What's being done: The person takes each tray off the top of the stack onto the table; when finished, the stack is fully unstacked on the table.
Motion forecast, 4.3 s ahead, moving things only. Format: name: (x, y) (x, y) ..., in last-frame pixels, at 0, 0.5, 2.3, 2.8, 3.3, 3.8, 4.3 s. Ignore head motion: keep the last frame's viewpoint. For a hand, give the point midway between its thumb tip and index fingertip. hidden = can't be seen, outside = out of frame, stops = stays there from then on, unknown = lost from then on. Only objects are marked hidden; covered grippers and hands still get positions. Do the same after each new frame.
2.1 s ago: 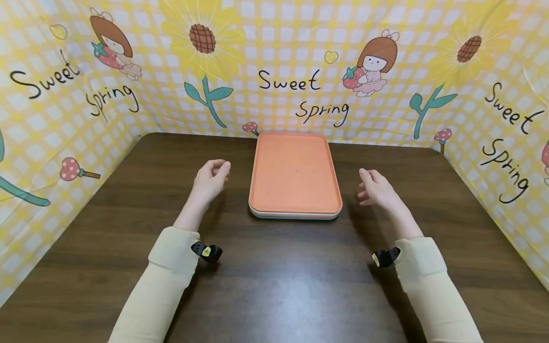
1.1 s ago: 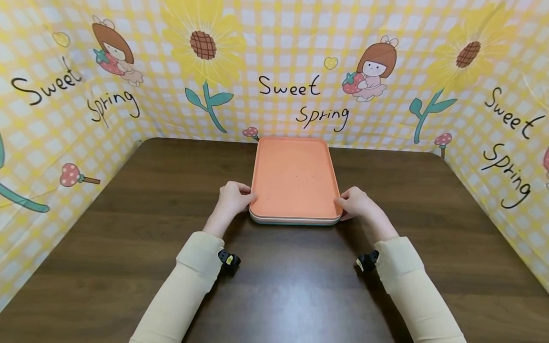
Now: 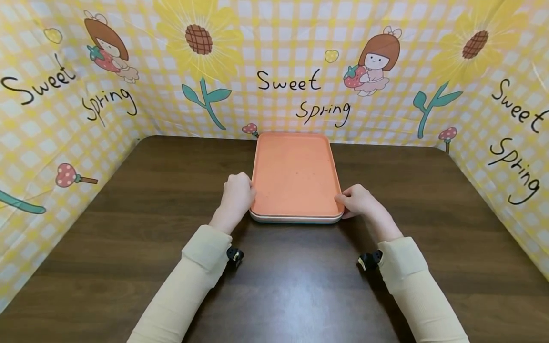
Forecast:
orange plastic tray: (296, 173) (297, 173) (214, 164) (195, 169) (176, 173) stops
left hand: (241, 191) (242, 189) (161, 187) unknown

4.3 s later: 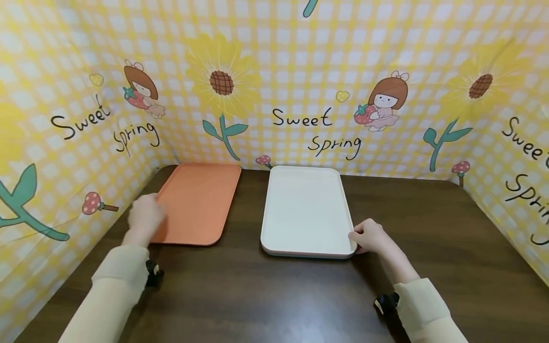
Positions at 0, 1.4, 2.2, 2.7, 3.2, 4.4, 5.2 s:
white plastic tray: (307, 209) (307, 209) (291, 206) (276, 204) (267, 204) (270, 200) (293, 198)
dark green plastic tray: hidden (307, 257) (290, 254) (273, 252) (263, 250) stops
left hand: (158, 200) (258, 224) (241, 222) (224, 220) (215, 218) stops
right hand: (340, 240) (343, 238) (327, 235) (311, 234) (301, 232) (304, 221) (328, 216)

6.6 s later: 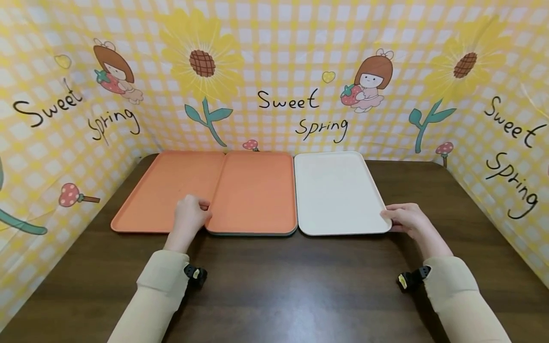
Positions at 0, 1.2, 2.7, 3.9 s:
right hand: (370, 211) (359, 201) (285, 211) unknown

